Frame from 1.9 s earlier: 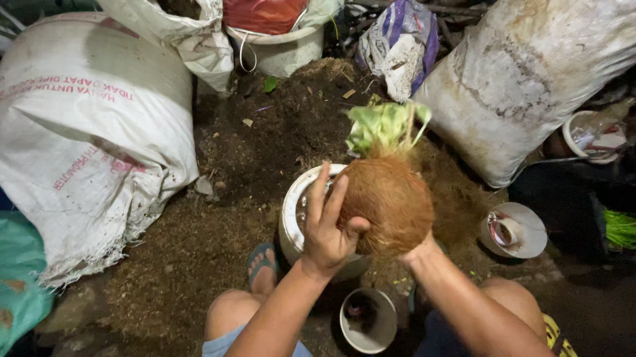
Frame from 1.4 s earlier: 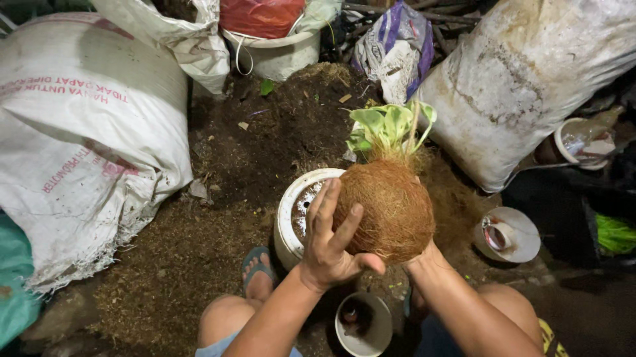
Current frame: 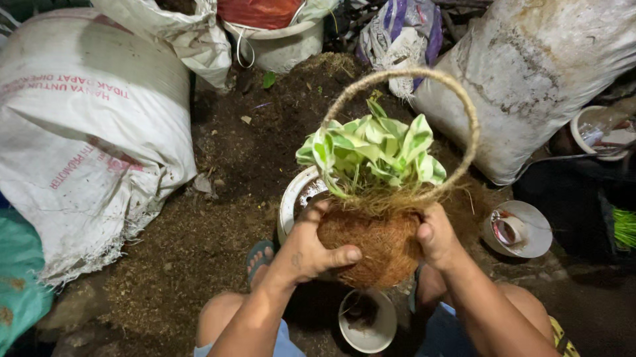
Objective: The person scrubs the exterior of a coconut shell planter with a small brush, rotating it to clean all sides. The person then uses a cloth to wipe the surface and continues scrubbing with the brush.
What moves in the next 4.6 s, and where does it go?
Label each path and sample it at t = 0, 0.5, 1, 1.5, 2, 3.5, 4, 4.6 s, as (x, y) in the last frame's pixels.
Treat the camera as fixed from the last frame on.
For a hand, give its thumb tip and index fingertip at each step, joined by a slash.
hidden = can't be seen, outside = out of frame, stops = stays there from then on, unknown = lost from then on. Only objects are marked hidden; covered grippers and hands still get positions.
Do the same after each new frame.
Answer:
coconut fiber ball planter with variegated plant and rope handle: (372, 233) (367, 246) (364, 250) (369, 224) (366, 224) (364, 255) (346, 237) (356, 216)
left hand: (361, 256)/(332, 199) (354, 245)/(344, 200) (361, 245)/(354, 206) (340, 231)/(330, 189) (331, 215)/(328, 191) (343, 228)/(357, 225) (302, 208)/(338, 201) (326, 197)/(366, 193)
right hand: (428, 231)/(389, 192) (388, 251)/(369, 205) (373, 249)/(363, 211) (392, 203)/(373, 194) (408, 205)/(376, 203) (389, 215)/(368, 204) (418, 257)/(382, 196) (454, 187)/(398, 166)

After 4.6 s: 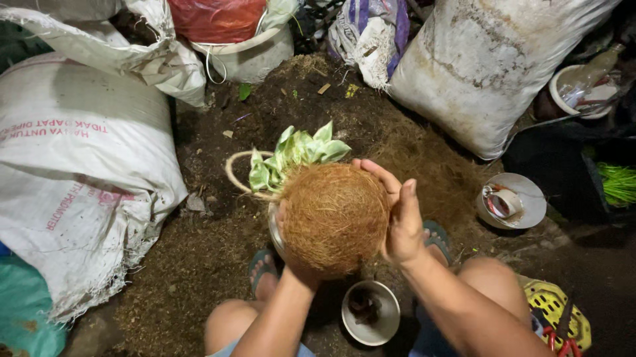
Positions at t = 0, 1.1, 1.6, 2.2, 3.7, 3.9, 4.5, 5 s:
coconut fiber ball planter with variegated plant and rope handle: (331, 215) (325, 195) (329, 190) (327, 200) (349, 214) (350, 220) (349, 199) (345, 204)
left hand: (299, 200)/(340, 191) (277, 189)/(317, 169) (283, 197)/(307, 175) (280, 195)/(303, 172) (298, 251)/(277, 168) (323, 248)/(306, 171) (284, 219)/(280, 171) (278, 187)/(318, 182)
right hand: (419, 174)/(365, 160) (366, 223)/(380, 156) (355, 238)/(388, 164) (411, 186)/(382, 150) (378, 218)/(376, 189) (381, 222)/(384, 181) (381, 186)/(379, 173) (373, 201)/(368, 176)

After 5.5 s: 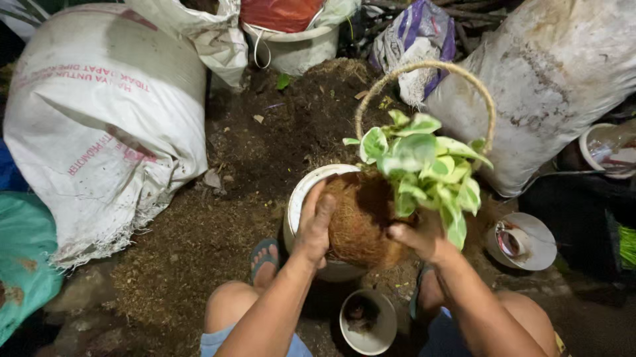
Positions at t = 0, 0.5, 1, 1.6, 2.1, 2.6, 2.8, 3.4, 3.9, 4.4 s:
coconut fiber ball planter with variegated plant and rope handle: (370, 213) (367, 219) (372, 236) (351, 223) (351, 238) (347, 243) (346, 245) (353, 258) (362, 245) (353, 243)
left hand: (325, 200)/(321, 181) (375, 236)/(330, 180) (351, 235)/(347, 201) (333, 224)/(326, 180) (325, 227)/(339, 210) (333, 235)/(344, 209) (334, 241)/(342, 217) (344, 272)/(356, 223) (338, 239)/(332, 191) (344, 250)/(340, 199)
right hand: (391, 230)/(395, 194) (381, 224)/(391, 197) (397, 222)/(379, 194) (393, 241)/(398, 191) (372, 276)/(379, 210) (364, 282)/(361, 227) (366, 289)/(358, 232) (367, 314)/(356, 262) (386, 279)/(378, 232) (375, 249)/(373, 233)

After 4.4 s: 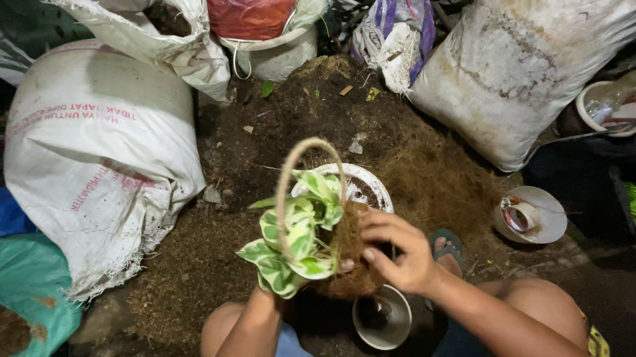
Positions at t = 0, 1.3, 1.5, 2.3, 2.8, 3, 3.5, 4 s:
coconut fiber ball planter with variegated plant and rope handle: (343, 248) (309, 220) (313, 235) (340, 235) (340, 261) (361, 284) (318, 233) (337, 244)
left hand: (332, 258)/(325, 205) (299, 225)/(280, 181) (295, 236)/(279, 188) (327, 240)/(319, 195) (327, 265)/(324, 213) (325, 266)/(320, 213) (304, 240)/(299, 196) (304, 242)/(298, 195)
right hand: (366, 251)/(363, 235) (405, 218)/(397, 225) (448, 177)/(438, 182) (350, 271)/(345, 256) (383, 238)/(371, 221) (374, 193)/(369, 190) (362, 314)/(350, 304) (332, 260)/(329, 260)

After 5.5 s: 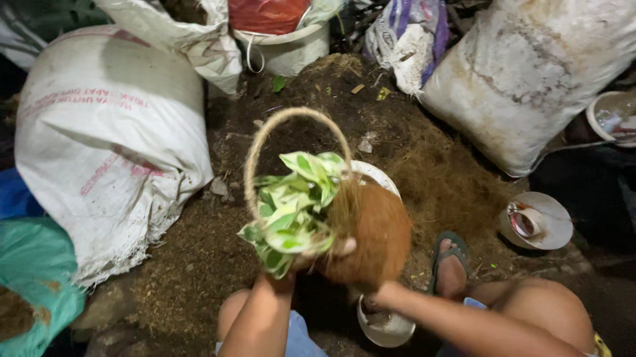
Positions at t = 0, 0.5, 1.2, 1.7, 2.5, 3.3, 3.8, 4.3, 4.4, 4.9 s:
coconut fiber ball planter with variegated plant and rope handle: (362, 233) (360, 251) (339, 247) (339, 231) (344, 228) (360, 267) (345, 262) (342, 235) (350, 251) (348, 241)
left hand: (328, 234)/(321, 190) (334, 237)/(330, 193) (329, 245)/(335, 203) (349, 231)/(331, 186) (347, 210)/(351, 196) (340, 246)/(345, 196) (308, 213)/(305, 161) (311, 210)/(308, 160) (313, 206)/(308, 158) (312, 205)/(306, 156)
right hand: (348, 264)/(343, 256) (394, 197)/(388, 191) (391, 243)/(379, 228) (357, 301)/(352, 295) (362, 300)/(356, 291) (363, 238)/(357, 233) (396, 223)/(386, 213) (385, 322)/(376, 310) (409, 273)/(397, 258) (366, 326)/(358, 314)

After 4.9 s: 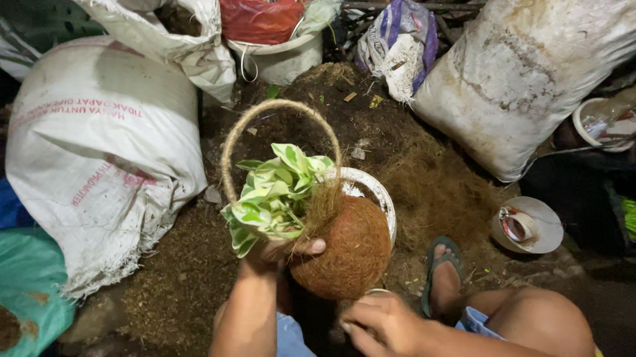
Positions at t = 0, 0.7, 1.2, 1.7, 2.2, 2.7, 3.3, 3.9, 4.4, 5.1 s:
coconut fiber ball planter with variegated plant and rope handle: (336, 243) (318, 231) (338, 268) (310, 242) (340, 255) (348, 262) (338, 193) (328, 205) stops
red-handled scissors: hidden hidden hidden hidden hidden hidden hidden outside outside (551, 201)
left hand: (300, 207)/(295, 157) (316, 219)/(316, 166) (330, 246)/(336, 188) (312, 222)/(315, 180) (318, 240)/(338, 200) (330, 242)/(338, 194) (314, 179)/(315, 164) (305, 190)/(292, 193) (295, 234)/(274, 232) (400, 264)/(396, 248)
right hand: (354, 327)/(347, 315) (340, 294)/(334, 279) (375, 191)/(370, 187) (381, 298)/(366, 282) (352, 240)/(343, 228) (396, 232)/(385, 217) (339, 265)/(339, 263) outside (517, 341)/(537, 329) (547, 198)/(552, 188)

